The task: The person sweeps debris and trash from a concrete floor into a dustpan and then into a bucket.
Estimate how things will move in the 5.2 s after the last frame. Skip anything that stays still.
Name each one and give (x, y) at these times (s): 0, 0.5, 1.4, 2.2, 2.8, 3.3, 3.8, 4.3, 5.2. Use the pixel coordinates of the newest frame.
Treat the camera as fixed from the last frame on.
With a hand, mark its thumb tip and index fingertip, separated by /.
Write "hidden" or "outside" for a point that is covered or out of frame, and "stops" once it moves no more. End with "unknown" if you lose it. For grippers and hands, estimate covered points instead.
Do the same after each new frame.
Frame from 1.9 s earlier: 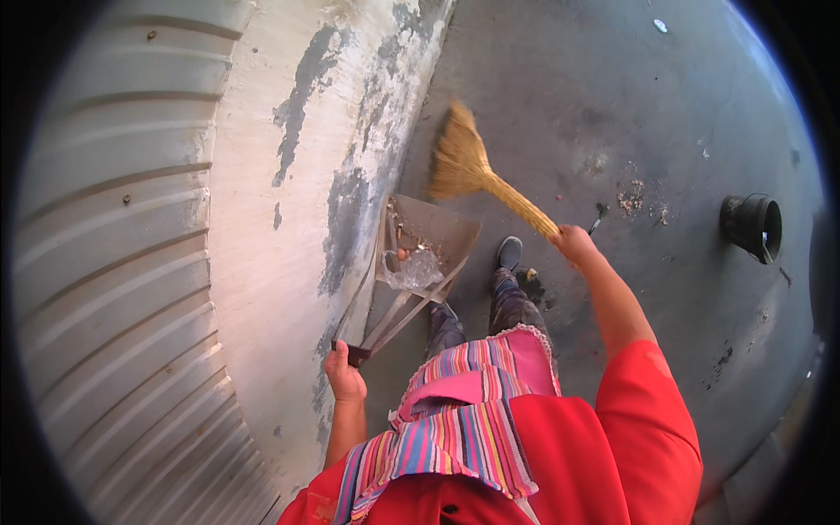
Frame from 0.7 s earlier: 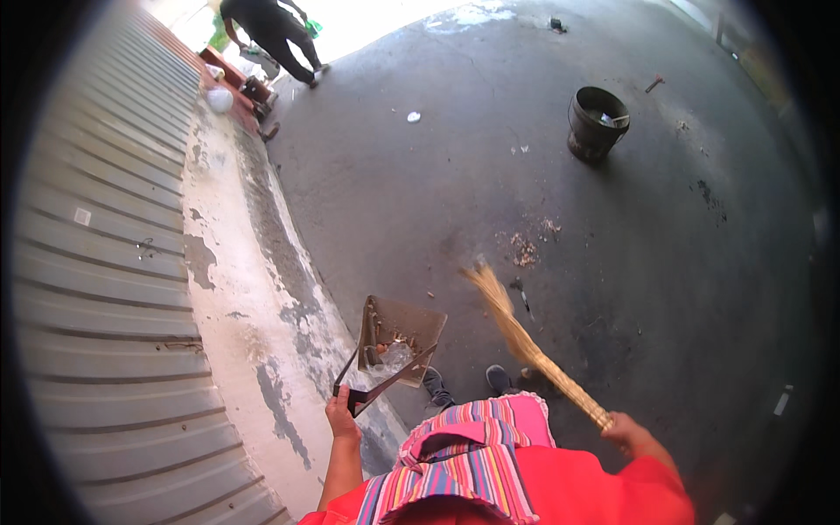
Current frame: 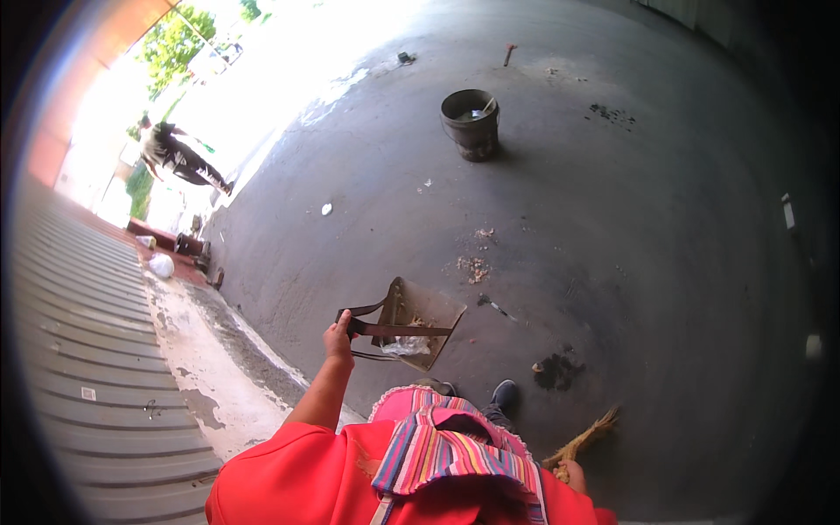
straw broom: (580, 442) (522, 381) (483, 343) (558, 347) (660, 412) (630, 346) (674, 331) (679, 280) (608, 233)
long-handled metal dustpan: (412, 327) (442, 288) (420, 286) (486, 308) (584, 303) (581, 271) (562, 248) (584, 244) (517, 246)
left hand: (351, 318)/(355, 330) (391, 268)/(392, 282) (388, 270)/(387, 281) (436, 274)/(434, 283) (532, 252)/(525, 261) (533, 236)/(527, 247) (520, 217)/(507, 229) (529, 230)/(520, 241) (478, 259)/(479, 268)
right hand: (562, 464)/(559, 467) (492, 426)/(499, 423) (467, 400)/(471, 399) (527, 391)/(539, 386) (629, 422)/(630, 424) (623, 404)/(629, 397) (641, 343)/(645, 347) (692, 324)/(690, 317) (637, 266)/(632, 258)

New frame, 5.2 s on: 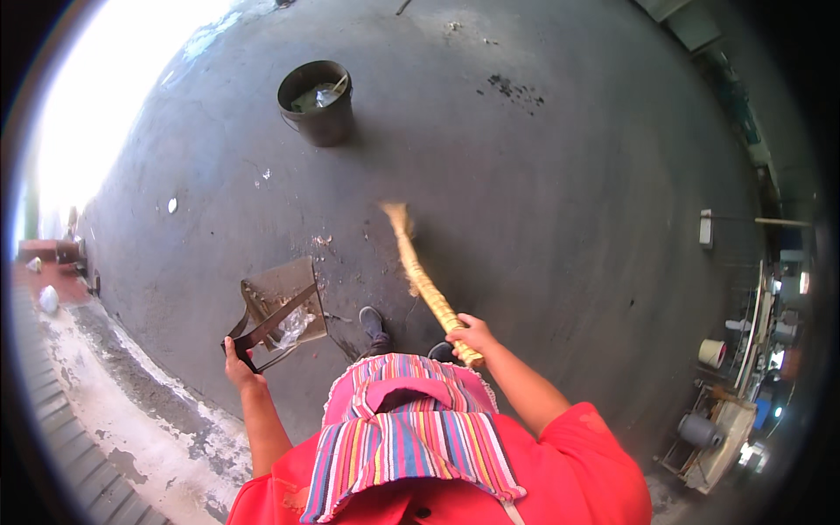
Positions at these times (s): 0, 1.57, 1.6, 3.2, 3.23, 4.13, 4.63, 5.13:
straw broom: (424, 282) (289, 201) (286, 206) (171, 128) (169, 140) (144, 154) (150, 172) (155, 209)
long-handled metal dustpan: (283, 307) (240, 317) (237, 322) (165, 229) (163, 233) (152, 217) (156, 214) (160, 247)
left hand: (227, 338)/(236, 340) (241, 372)/(252, 370) (240, 372)/(251, 370) (156, 266)/(165, 266) (155, 266)/(163, 267) (144, 232)/(151, 232) (158, 227)/(164, 226) (169, 257)/(176, 255)
right hand: (449, 338)/(455, 315) (326, 216)/(320, 204) (331, 215)/(322, 203) (185, 132)/(186, 130) (187, 139)/(189, 136) (164, 144)/(163, 142) (166, 131)/(163, 139) (166, 170)/(164, 180)

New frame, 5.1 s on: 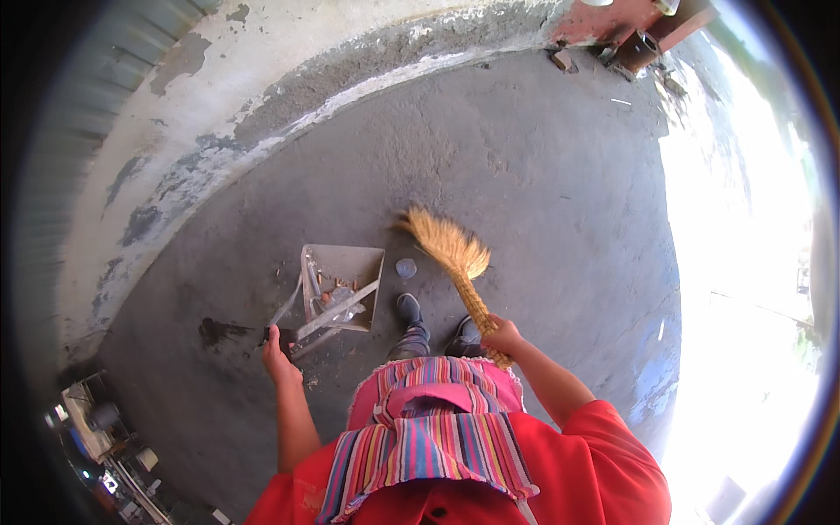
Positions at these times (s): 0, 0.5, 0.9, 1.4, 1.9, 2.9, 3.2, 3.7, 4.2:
straw broom: (459, 276) (543, 150) (430, 180) (354, 180) (336, 252) (389, 313) (450, 289) (375, 278) (356, 231)
long-handled metal dustpan: (339, 289) (319, 267) (316, 281) (289, 299) (279, 319) (297, 316) (301, 308) (296, 304) (296, 302)
left hand: (270, 327)/(278, 330) (249, 345)/(257, 344) (265, 360)/(271, 358) (270, 349)/(278, 348) (267, 353)/(275, 352) (257, 345)/(262, 343) (252, 338)/(257, 338) (260, 328)/(266, 331) (281, 326)/(287, 329)
right hand: (484, 342)/(491, 314) (538, 192)/(541, 189) (443, 235)/(454, 219) (390, 210)/(390, 190) (385, 277)/(379, 256) (417, 360)/(425, 341) (450, 327)/(455, 322) (378, 323)/(388, 313) (376, 259)/(380, 248)

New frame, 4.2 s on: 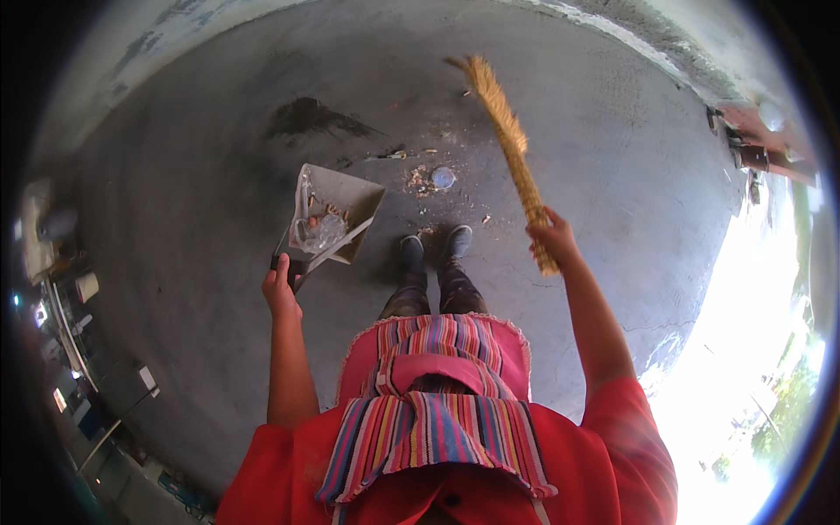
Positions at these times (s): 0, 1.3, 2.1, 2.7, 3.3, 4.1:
straw broom: (516, 160) (466, 162) (359, 183) (459, 178) (500, 232) (517, 279)
long-handled metal dustpan: (331, 217) (330, 205) (313, 219) (319, 218) (329, 223) (350, 249)
left hand: (281, 253)/(289, 259) (263, 266)/(273, 270) (260, 262)/(267, 268) (237, 269)/(244, 271) (191, 281)/(203, 290) (187, 284)/(197, 289)
right hand: (528, 230)/(535, 213) (530, 219)/(520, 191) (412, 217)/(416, 215) (519, 254)/(517, 253) (519, 335)/(515, 341) (541, 397)/(536, 395)

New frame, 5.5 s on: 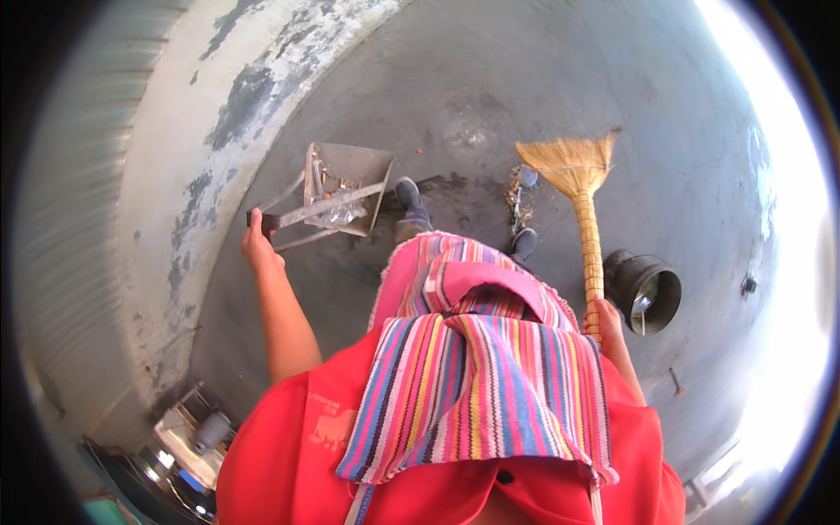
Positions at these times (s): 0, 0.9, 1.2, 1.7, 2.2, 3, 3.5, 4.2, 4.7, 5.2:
straw broom: (581, 199) (537, 277) (541, 269) (535, 266) (546, 227) (618, 142) (554, 162) (545, 170) (538, 96) (537, 112)
long-handled metal dustpan: (343, 192) (366, 61) (402, 56) (392, 49) (407, 31) (520, 67) (516, 47) (537, 79) stops
left hand: (258, 209)/(264, 213) (290, 30)/(292, 39) (307, 18)/(309, 28) (310, 2)/(310, 11) outside (503, 59)/(487, 59) (493, 33)/(479, 34) (522, 80)/(516, 71) (525, 72)/(521, 65) (533, 71)/(526, 61)
right hand: (599, 298)/(593, 304) (508, 338)/(504, 349) (518, 325)/(509, 335) (500, 310)/(494, 317) (517, 237)/(513, 246) (590, 192)/(606, 197) (538, 230)/(561, 221) (487, 167)/(489, 182) (490, 117)/(497, 131) (489, 121)/(499, 139)

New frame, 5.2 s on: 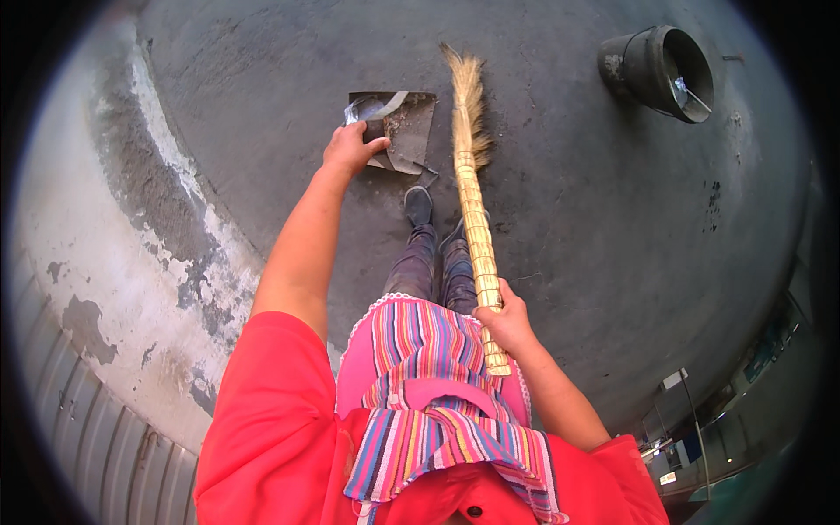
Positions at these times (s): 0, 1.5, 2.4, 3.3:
straw broom: (470, 194) (446, 222) (449, 220) (466, 214)
long-handled metal dustpan: (392, 130) (385, 145) (350, 215) (330, 273)
left hand: (386, 140)/(363, 137) (394, 156)/(370, 149) (339, 246)/(329, 248) (320, 314)/(320, 317)
right hand: (485, 310)/(495, 281) (489, 340)/(495, 307) (511, 311)/(512, 268) (521, 287)/(524, 252)

